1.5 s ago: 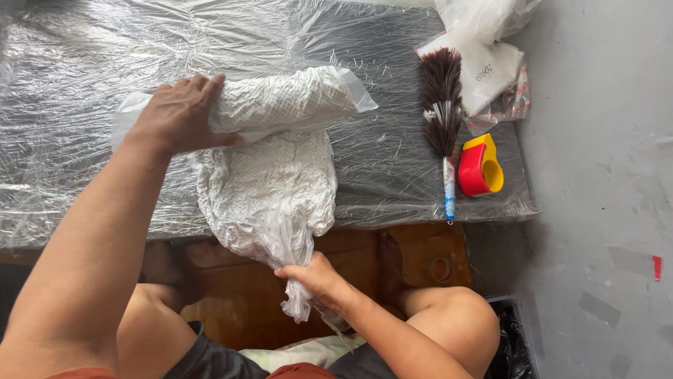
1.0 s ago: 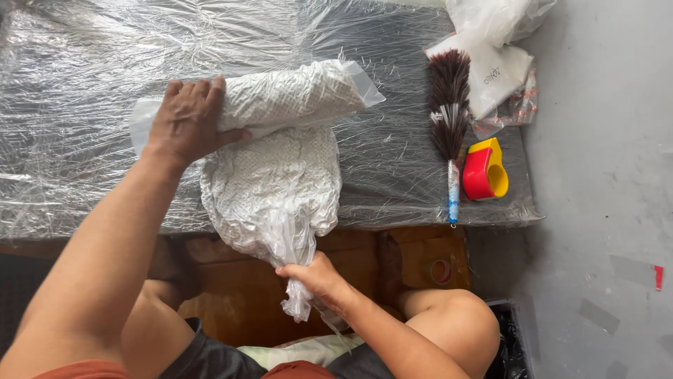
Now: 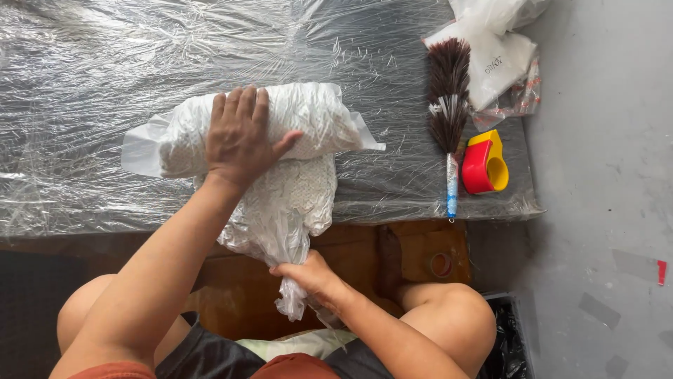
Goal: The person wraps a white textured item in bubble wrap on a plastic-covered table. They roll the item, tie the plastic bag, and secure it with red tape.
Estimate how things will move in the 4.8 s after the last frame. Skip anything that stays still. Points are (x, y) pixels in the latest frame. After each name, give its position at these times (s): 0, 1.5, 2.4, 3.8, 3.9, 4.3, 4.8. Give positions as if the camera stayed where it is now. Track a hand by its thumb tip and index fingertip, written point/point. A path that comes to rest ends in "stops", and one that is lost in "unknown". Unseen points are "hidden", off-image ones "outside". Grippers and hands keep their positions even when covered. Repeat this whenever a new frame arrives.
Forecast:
white textured item in clear plastic bag: (276, 168) (271, 179) (272, 165) (277, 154) (281, 152) (290, 150) (288, 149)
left hand: (300, 133)/(264, 92) (308, 161)/(262, 106) (331, 149)/(316, 79) (246, 118)/(265, 70) (253, 113)/(273, 71) (260, 111)/(278, 74) (264, 105)/(276, 73)
right hand: (266, 272)/(277, 261) (279, 278)/(284, 276) (277, 275)/(279, 272) (281, 272)/(285, 270) (285, 270)/(287, 267) (286, 270)/(288, 268) (290, 272)/(296, 274)

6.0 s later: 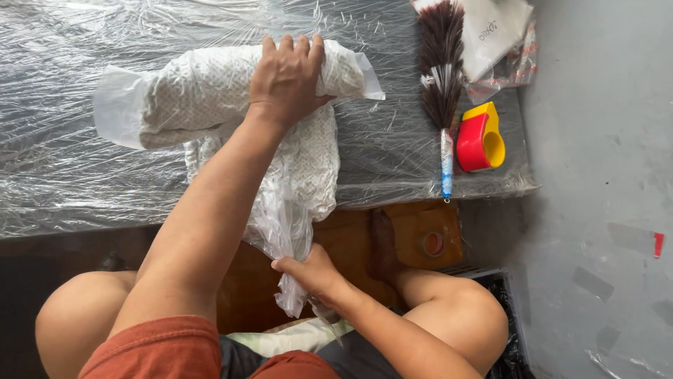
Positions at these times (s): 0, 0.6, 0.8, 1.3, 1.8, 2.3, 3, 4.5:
white textured item in clear plastic bag: (268, 135) (268, 134) (266, 129) (264, 110) (254, 116) (249, 114) stops
vacuum hose with gray nozzle: (326, 312) (326, 313) (325, 312) (317, 302) (313, 303) stops
left hand: (340, 99)/(317, 34) (301, 113)/(276, 19) (261, 121)/(230, 35) (255, 86)/(216, 11) (282, 198)/(241, 163) (282, 185)/(242, 156) stops
right hand: (276, 261)/(282, 260) (275, 262)/(276, 257) (274, 263)/(277, 260) (268, 247)/(268, 239) (262, 250)/(269, 245) (264, 251)/(270, 252) (260, 246)/(272, 250) (259, 246)/(271, 248)

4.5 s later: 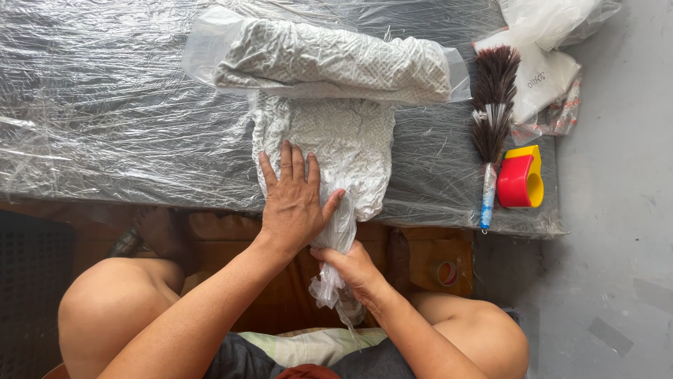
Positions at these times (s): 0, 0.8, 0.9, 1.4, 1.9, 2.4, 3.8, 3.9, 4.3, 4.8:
white textured item in clear plastic bag: (324, 118) (324, 115) (324, 115) (328, 110) (338, 103) (348, 108) (344, 113) (344, 115) (342, 115) (344, 104)
vacuum hose with gray nozzle: (350, 307) (350, 308) (350, 308) (355, 310) (351, 302) (350, 311) (321, 298) (320, 300) (315, 308) (258, 350)
left hand: (345, 191)/(310, 158) (346, 191)/(310, 158) (346, 188)/(310, 157) (283, 135)/(245, 144) (304, 124)/(275, 126) (280, 212)/(311, 225) (308, 294)/(323, 305) (307, 298)/(322, 308) (302, 313)/(317, 322) (235, 358)/(274, 331)
right hand: (309, 245)/(318, 250) (310, 246)/(317, 250) (312, 246)/(319, 250) (319, 245)/(328, 252) (322, 235)/(330, 243) (316, 233)/(320, 244) (312, 191)/(308, 199) (312, 191)/(308, 200) (309, 196)/(308, 196) (324, 189)/(320, 190)

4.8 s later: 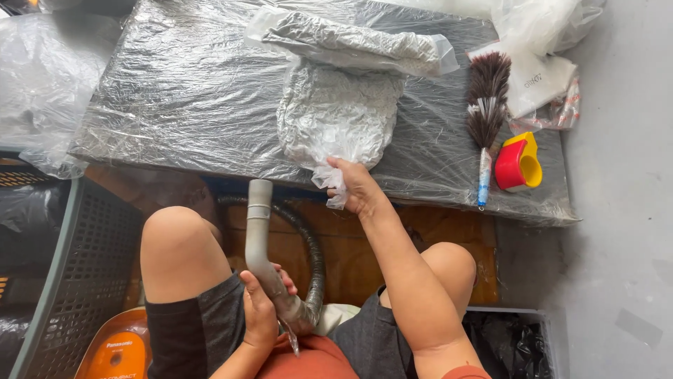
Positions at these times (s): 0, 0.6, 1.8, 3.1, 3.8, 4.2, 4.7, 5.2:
white textured item in clear plastic bag: (342, 89) (334, 97) (331, 98) (321, 122) (333, 109) (330, 88) (348, 96) (353, 92)
vacuum hose with gray nozzle: (263, 268) (292, 238) (312, 200) (356, 214) stops
left hand: (245, 274)/(280, 269) (285, 225)/(290, 234) (318, 187)/(341, 186) outside outside (96, 245)/(96, 252) (308, 108)/(293, 130) (323, 99)/(314, 119)
right hand: (327, 158)/(326, 162) (330, 194)/(338, 196) (326, 193)/(336, 200) (344, 188)/(354, 187) (343, 190)/(347, 195) (351, 187)/(354, 204) (368, 186)/(371, 194) (390, 192)/(390, 200)

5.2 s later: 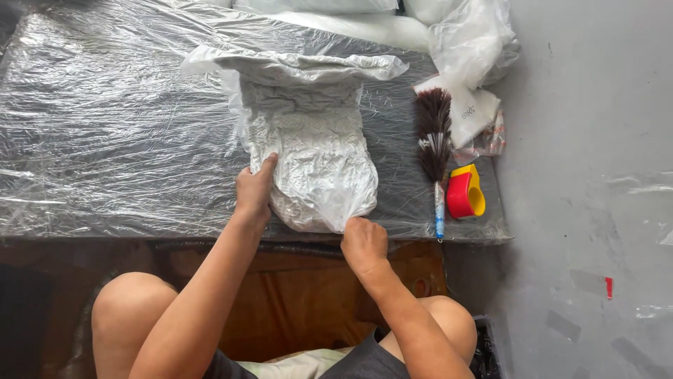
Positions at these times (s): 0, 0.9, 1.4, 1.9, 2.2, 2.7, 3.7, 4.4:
white textured item in clear plastic bag: (310, 137) (316, 128) (316, 122) (333, 96) (303, 136) (320, 159) (310, 138) (292, 135)
left hand: (281, 151)/(270, 166) (274, 144)/(247, 147) (234, 125)/(255, 117) (379, 185)/(324, 109) (387, 205)/(369, 156) (383, 218)/(380, 192) (283, 145)/(261, 152) (252, 145)/(239, 153)
right hand: (355, 233)/(355, 241) (311, 237)/(334, 231) (335, 229)/(348, 211) (309, 255)/(307, 230) (304, 279)/(295, 276) (315, 262)/(331, 253) (337, 241)/(338, 238) (317, 238)/(327, 251)

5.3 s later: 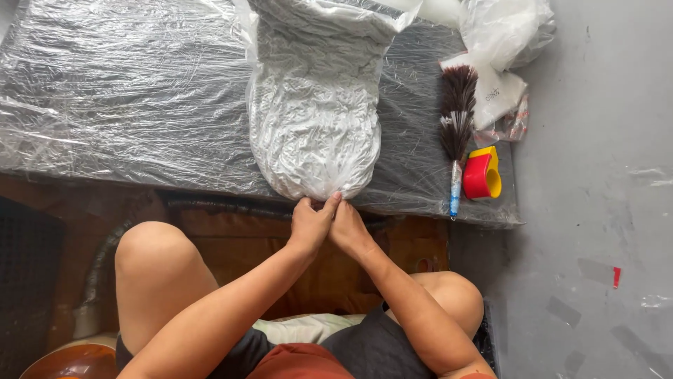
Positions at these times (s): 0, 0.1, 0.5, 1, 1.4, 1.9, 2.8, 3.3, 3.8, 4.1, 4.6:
white textured item in clear plastic bag: (316, 97) (316, 104) (314, 110) (314, 113) (322, 114) (343, 127) (332, 171) (336, 176) (312, 128) (304, 126) (306, 123)
strip of clear tape: hidden hidden outside outside outside outside outside outside (552, 322) (356, 234) (324, 217)
left hand: (339, 194)/(325, 204) (339, 195)/(326, 206) (326, 216)/(328, 218) (328, 224)/(332, 222) (338, 218)/(336, 218) (336, 217)/(334, 224) (322, 215)/(321, 217) (327, 218)/(326, 223) (319, 215)/(323, 214) (316, 214)/(324, 216) (300, 205)/(327, 223)
right hand: (325, 207)/(327, 217) (329, 208)/(328, 215) (331, 219)/(334, 211) (332, 219)/(339, 214) (336, 224)/(340, 210) (328, 250)/(349, 209) outside outside (548, 329)/(535, 331) (370, 237)/(371, 244) (330, 216)/(339, 222)

